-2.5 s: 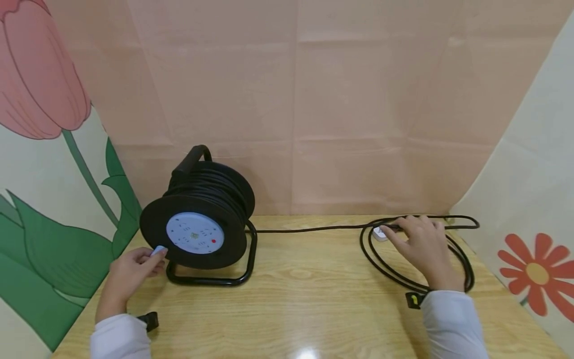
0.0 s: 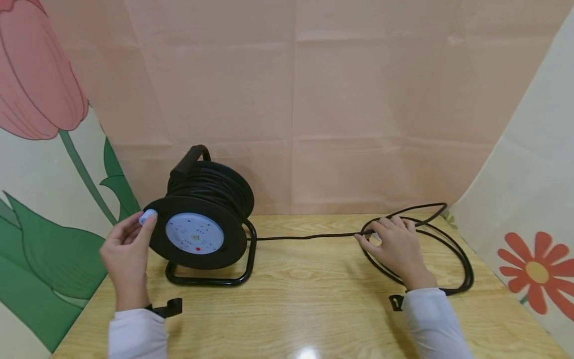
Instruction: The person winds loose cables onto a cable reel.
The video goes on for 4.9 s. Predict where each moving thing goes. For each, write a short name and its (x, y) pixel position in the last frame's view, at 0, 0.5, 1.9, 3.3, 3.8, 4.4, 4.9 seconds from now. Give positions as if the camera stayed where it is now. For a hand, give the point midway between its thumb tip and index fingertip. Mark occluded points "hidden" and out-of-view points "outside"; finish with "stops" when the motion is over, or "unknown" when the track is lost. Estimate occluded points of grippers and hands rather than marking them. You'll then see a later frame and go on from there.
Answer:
left hand: (163, 215) (168, 211) (210, 209) (239, 221) (245, 227) (253, 243) (255, 254)
right hand: (377, 238) (384, 231) (380, 234) (376, 239) (387, 233) (389, 232) (382, 245)

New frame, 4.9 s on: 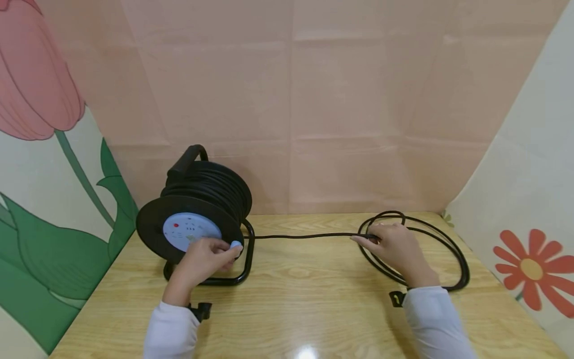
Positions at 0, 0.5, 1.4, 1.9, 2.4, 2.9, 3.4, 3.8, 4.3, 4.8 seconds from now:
black power cable with white plug: (371, 236) (362, 239) (363, 236) (360, 243) (361, 235) (360, 237) (356, 235) (359, 238) (366, 233) (379, 228)
left hand: (252, 253) (251, 265) (242, 273) (232, 277) (220, 279) (209, 277) (197, 272) (195, 272) (186, 268) (179, 262)
right hand: (379, 244) (367, 247) (367, 244) (361, 250) (365, 245) (367, 246) (365, 241) (368, 245) (372, 236) (389, 230)

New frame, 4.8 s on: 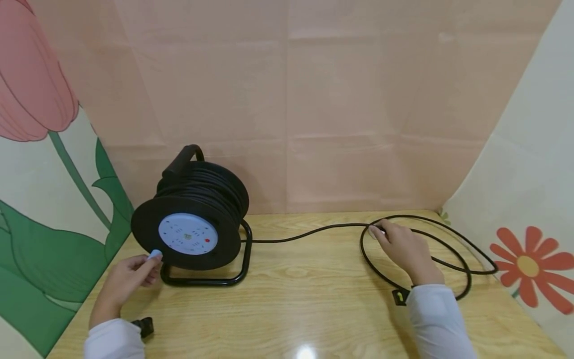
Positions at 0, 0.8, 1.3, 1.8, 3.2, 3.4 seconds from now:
black power cable with white plug: (377, 226) (379, 232) (377, 234) (377, 235) (374, 239) (373, 240)
left hand: (176, 262) (163, 250) (157, 238) (155, 230) (166, 211) (169, 211)
right hand: (386, 229) (385, 231) (381, 237) (381, 239) stops

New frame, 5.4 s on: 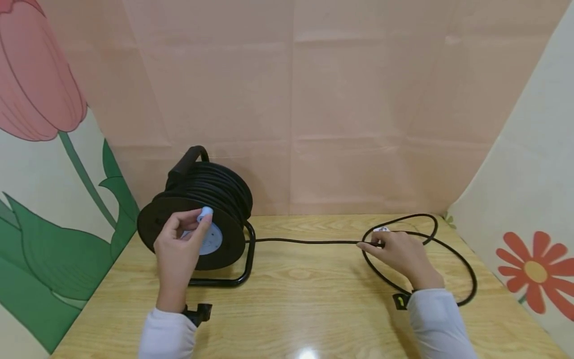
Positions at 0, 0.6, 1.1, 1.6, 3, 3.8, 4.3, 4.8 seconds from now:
left hand: (219, 214) (227, 217) (235, 223) (243, 231) (252, 263) (248, 274) (245, 276) (232, 280)

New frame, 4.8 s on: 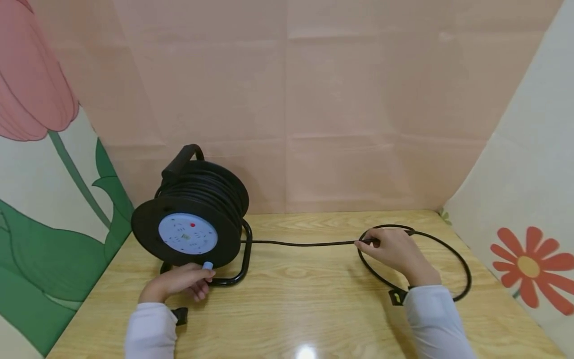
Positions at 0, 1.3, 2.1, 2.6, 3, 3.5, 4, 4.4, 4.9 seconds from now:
black power cable with white plug: (369, 241) (370, 236) (376, 223) (375, 221) (369, 227) (367, 226) (363, 223) (361, 227) (351, 230)
left hand: (228, 279) (206, 273) (188, 267) (183, 264) (177, 259) (165, 250) (163, 247) (159, 242) (153, 234)
right hand: (373, 246) (378, 242) (387, 229) (383, 226) (378, 232) (373, 231) (371, 228) (367, 230) (357, 231)

